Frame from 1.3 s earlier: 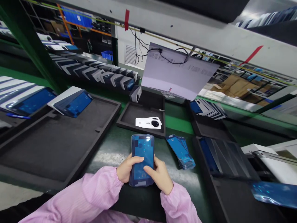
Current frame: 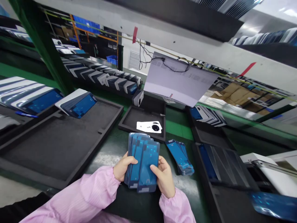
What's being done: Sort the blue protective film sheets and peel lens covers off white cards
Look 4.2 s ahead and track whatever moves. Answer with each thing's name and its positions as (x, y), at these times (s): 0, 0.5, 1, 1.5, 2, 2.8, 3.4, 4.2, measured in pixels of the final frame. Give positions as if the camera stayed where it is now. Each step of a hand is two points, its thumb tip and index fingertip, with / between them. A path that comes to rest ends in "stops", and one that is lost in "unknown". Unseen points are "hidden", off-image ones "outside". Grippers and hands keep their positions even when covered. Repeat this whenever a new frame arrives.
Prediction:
left hand: (138, 161)/(140, 149) (140, 161)/(139, 150) (143, 162)/(143, 152) (142, 159)/(140, 148) (142, 159)/(140, 147) (143, 158)/(140, 146) (141, 156)/(139, 147) (141, 155)/(139, 146)
right hand: (152, 164)/(153, 159) (162, 159)/(161, 152) (156, 163)/(156, 155) (156, 163)/(156, 155) (157, 163)/(158, 154) (159, 163)/(159, 152) stops

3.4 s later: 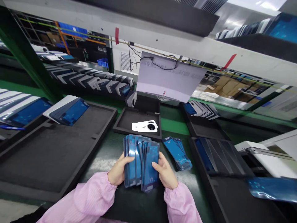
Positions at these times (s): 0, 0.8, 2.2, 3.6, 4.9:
stack of white phone back covers with blue film: (141, 162) (141, 163) (140, 164) (143, 160) (146, 167)
left hand: (136, 157)/(135, 148) (136, 156)/(134, 147) (135, 152)/(133, 147) (126, 146)/(138, 147) (148, 178)/(137, 153)
right hand: (154, 162)/(154, 151) (154, 163)/(155, 150) (154, 165)/(155, 149) (158, 160)/(163, 145) (137, 175)/(141, 159)

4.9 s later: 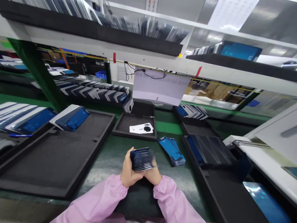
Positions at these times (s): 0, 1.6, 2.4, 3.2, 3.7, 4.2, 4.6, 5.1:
stack of white phone back covers with blue film: (142, 159) (133, 156) (145, 171) (144, 165) (143, 164) (143, 164) (143, 163) (141, 161)
left hand: (144, 167)/(134, 147) (128, 153)/(143, 152) (148, 161)/(146, 156) (146, 161)/(142, 151) (146, 162)/(140, 150) (145, 162)/(140, 150) (144, 156)/(142, 150) (142, 154)/(140, 149)
right hand: (135, 166)/(138, 154) outside/(182, 208) (148, 154)/(151, 145) (151, 153)/(152, 151) (151, 153)/(152, 151) (151, 152)/(152, 152) (148, 159)/(145, 160) (147, 163)/(146, 155)

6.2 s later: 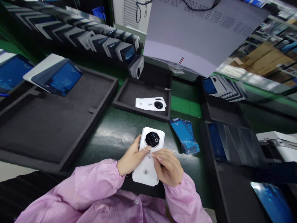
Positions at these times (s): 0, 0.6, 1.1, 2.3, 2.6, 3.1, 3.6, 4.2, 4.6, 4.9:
left hand: (151, 146)/(150, 137) (151, 146)/(150, 137) (152, 146)/(150, 137) (153, 147)/(148, 134) (154, 151)/(149, 135) (154, 150)/(149, 135) (151, 147)/(147, 133) stops
right hand: (156, 159)/(157, 158) (157, 158)/(156, 157) (156, 158)/(154, 157) (169, 143)/(171, 139) (163, 145)/(164, 146) (163, 150)/(162, 152) (158, 160)/(163, 162) (156, 157)/(158, 157) (157, 157)/(157, 157) (159, 155)/(158, 154)

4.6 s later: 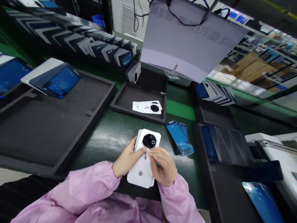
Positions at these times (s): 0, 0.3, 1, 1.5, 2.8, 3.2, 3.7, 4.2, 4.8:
single white phone back cover: (144, 159) (145, 159) (179, 153) hidden hidden hidden hidden hidden hidden
single white phone back cover: hidden hidden (144, 160) (145, 161) (145, 160) (145, 159) (150, 163) (172, 154) (157, 154)
left hand: (147, 147)/(144, 137) (148, 147)/(145, 137) (147, 146)/(144, 137) (150, 151)/(145, 137) (148, 149)/(145, 137) (148, 148)/(145, 137) (151, 153)/(147, 140) (147, 145)/(145, 137) (143, 140)/(141, 131)
right hand: (152, 158)/(152, 157) (155, 156)/(153, 154) (193, 142)/(198, 139) (165, 145)/(166, 143) (152, 159)/(153, 159) (152, 160)/(151, 159) (161, 147)/(168, 137) (191, 145)/(193, 140) (162, 143)/(165, 139)

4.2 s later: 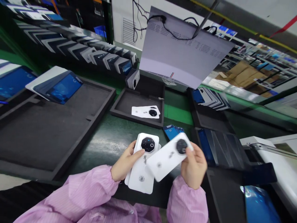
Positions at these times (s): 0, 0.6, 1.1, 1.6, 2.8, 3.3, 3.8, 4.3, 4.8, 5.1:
single white phone back cover: (169, 157) (155, 158) hidden hidden hidden hidden hidden hidden hidden hidden
left hand: (145, 149)/(143, 141) (141, 143)/(139, 135) (148, 154)/(145, 140) (147, 158)/(143, 141) (146, 152)/(142, 140) (146, 152)/(143, 140) (148, 154)/(145, 145) (143, 147)/(141, 139) (146, 157)/(142, 140) (146, 158)/(143, 141)
right hand: (187, 148)/(189, 143) (159, 147)/(163, 143) (155, 151)/(157, 147) (158, 152)/(160, 148) (149, 168)/(148, 166) (152, 162)/(149, 162) (157, 152)/(163, 141) (156, 150)/(159, 143) (157, 151)/(159, 148) (158, 151)/(160, 150)

